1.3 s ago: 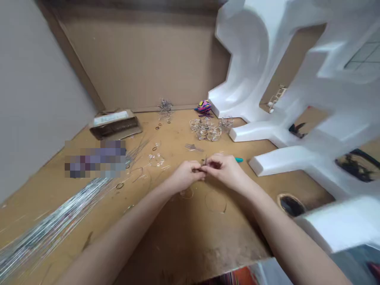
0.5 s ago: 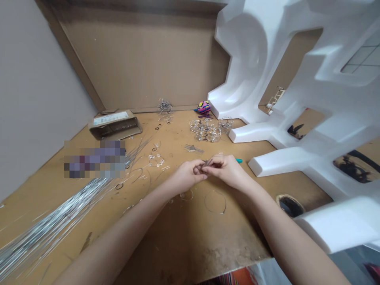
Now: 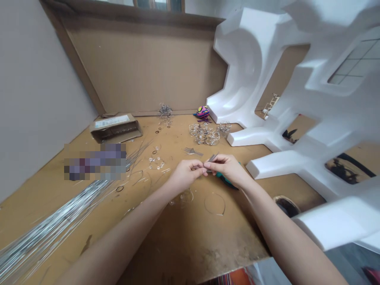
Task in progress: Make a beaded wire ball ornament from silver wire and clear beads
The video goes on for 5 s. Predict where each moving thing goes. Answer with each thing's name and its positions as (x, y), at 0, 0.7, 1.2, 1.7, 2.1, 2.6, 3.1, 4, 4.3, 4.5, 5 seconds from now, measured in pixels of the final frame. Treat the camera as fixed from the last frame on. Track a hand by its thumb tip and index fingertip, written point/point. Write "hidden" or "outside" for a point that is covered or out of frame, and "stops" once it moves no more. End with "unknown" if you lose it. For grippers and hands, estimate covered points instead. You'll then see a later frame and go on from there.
teal-handled needle-nose pliers: (220, 176) (219, 172) (223, 158) (217, 159) (215, 159) (214, 159) (214, 160) (213, 155) (211, 153) (210, 152) (206, 150)
bunch of short silver wires: (209, 162) (196, 163) (191, 156) (193, 162) (194, 165) (194, 168) (193, 168) (186, 158) (184, 156) (182, 155) (181, 152)
left hand: (208, 171)/(208, 174) (201, 165)/(200, 167) (194, 160)/(193, 162) (196, 165)/(196, 167) (198, 168)/(197, 170) (198, 170)/(198, 173) (197, 170)/(198, 172) (190, 161)/(186, 165) (188, 158)/(184, 161) (185, 157)/(183, 161) (186, 152)/(183, 159)
right hand: (205, 166)/(207, 168) (226, 189)/(218, 164) (229, 172)/(217, 163) (223, 173)/(210, 164) (221, 173)/(208, 164) (219, 173)/(211, 166) (216, 173)/(208, 166) (209, 161)/(210, 161) unknown

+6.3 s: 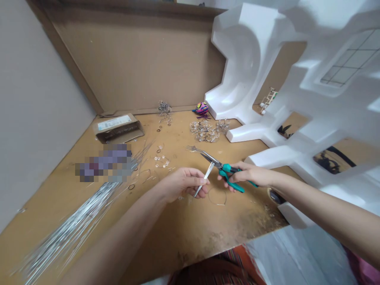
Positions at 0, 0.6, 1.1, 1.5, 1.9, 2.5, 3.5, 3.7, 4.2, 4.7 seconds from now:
teal-handled needle-nose pliers: (223, 169) (221, 170) (220, 170) (211, 161) (203, 154) (199, 152) (213, 162) (213, 164) (211, 161) (211, 161)
bunch of short silver wires: (204, 180) (203, 179) (202, 180) (195, 169) (190, 164) (186, 161) (178, 161) (183, 159) (182, 153) (182, 153)
left hand: (211, 182)/(208, 186) (209, 182)/(207, 186) (209, 182)/(205, 185) (198, 171)/(195, 175) (192, 165)/(190, 170) (187, 162)/(185, 165) (180, 161)/(182, 165) (181, 160)/(183, 164) (182, 156)/(183, 159) (186, 153)/(183, 157)
right hand: (231, 182)/(221, 181) (225, 182)/(224, 183) (221, 179)/(225, 180) (210, 168)/(214, 169) (202, 162)/(208, 164) (199, 159)/(202, 160) (213, 168)/(215, 160) (213, 169)/(213, 160) (207, 155)/(205, 152) (213, 157)/(210, 157)

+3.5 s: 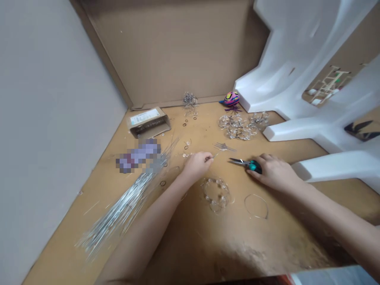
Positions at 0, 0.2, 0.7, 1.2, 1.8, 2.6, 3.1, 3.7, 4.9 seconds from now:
bunch of short silver wires: (209, 159) (214, 157) (213, 151) (214, 151) (215, 155) (222, 159) hidden hidden hidden
left hand: (212, 160)/(213, 164) (212, 159)/(213, 163) (213, 154)/(213, 157) (219, 152)/(214, 155) (216, 154)/(214, 159) (218, 152)/(219, 156) (233, 162)/(230, 167) (248, 163)/(241, 165) (246, 162)/(239, 164)
right hand: (249, 170)/(251, 161) (249, 172)/(249, 161) (247, 156)/(242, 152) (251, 158)/(246, 157) (250, 159)/(245, 157) (250, 159)/(244, 153) (241, 164)/(236, 168) (252, 166)/(248, 165) (253, 157)/(249, 159)

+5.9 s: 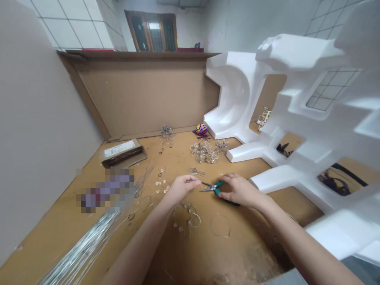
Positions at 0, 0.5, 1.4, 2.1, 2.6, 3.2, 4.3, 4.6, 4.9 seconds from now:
teal-handled needle-nose pliers: (217, 188) (214, 188) (231, 189) (229, 191) (239, 188) (232, 199) (233, 204) (231, 203) (224, 206)
single short silver wire: (201, 184) (200, 181) (203, 192) (203, 191) (204, 193) (203, 194) (205, 200) (197, 194) (192, 196)
left hand: (204, 182)/(200, 185) (202, 179)/(199, 182) (203, 191)/(198, 194) (205, 190)/(201, 194) (205, 196)/(202, 199) (206, 193)/(201, 197) (206, 197)/(206, 203) (200, 193)/(196, 200) (193, 196)/(192, 201)
right hand: (218, 195)/(216, 182) (226, 198)/(219, 185) (242, 178)/(231, 176) (242, 187)/(233, 184) (257, 190)/(240, 185) (243, 187)/(231, 184) (242, 211)/(237, 206) (235, 209)/(230, 195) (225, 211)/(223, 196)

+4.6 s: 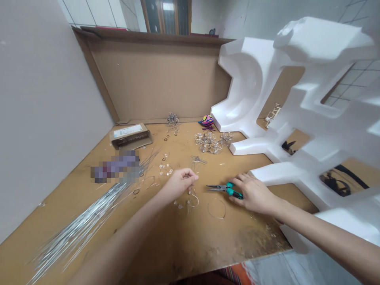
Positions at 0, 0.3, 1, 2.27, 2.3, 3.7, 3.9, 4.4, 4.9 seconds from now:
single short silver wire: (198, 177) (192, 179) (187, 173) (192, 186) (192, 186) (188, 184) stops
beaded wire ornament in progress: (186, 199) (186, 199) (186, 199) (186, 199) (186, 199) (186, 199) (190, 201) (194, 201) (195, 200)
left hand: (200, 177)/(196, 182) (194, 178)/(192, 182) (181, 175)/(181, 177) (188, 186)/(190, 189) (188, 186)/(190, 189) (185, 186)/(187, 184) (182, 185)/(186, 181) (182, 187)/(184, 181) (182, 187)/(185, 185)
right hand: (231, 196)/(228, 183) (222, 196)/(221, 184) (196, 174)/(197, 175) (198, 185)/(198, 187) (198, 186)/(198, 187) (198, 184)/(198, 186) (195, 198)/(197, 196) (200, 194)/(194, 193) (201, 195)/(194, 192)

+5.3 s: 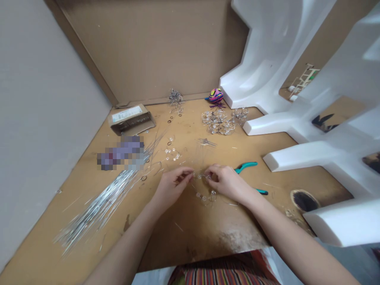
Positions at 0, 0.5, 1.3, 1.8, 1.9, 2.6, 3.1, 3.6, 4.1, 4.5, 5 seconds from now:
left hand: (192, 176)/(194, 174) (192, 179)/(198, 177) (190, 173)/(191, 172) (197, 180)/(200, 182) (195, 180)/(199, 182) (188, 172)/(190, 173) (187, 174)/(191, 172) (192, 176)/(198, 173) stops
right hand: (209, 179)/(205, 179) (210, 179)/(206, 179) (208, 177)/(208, 178) (209, 181)/(206, 180) (208, 180)/(207, 181) (207, 181)/(204, 181) (203, 182)/(207, 182) stops

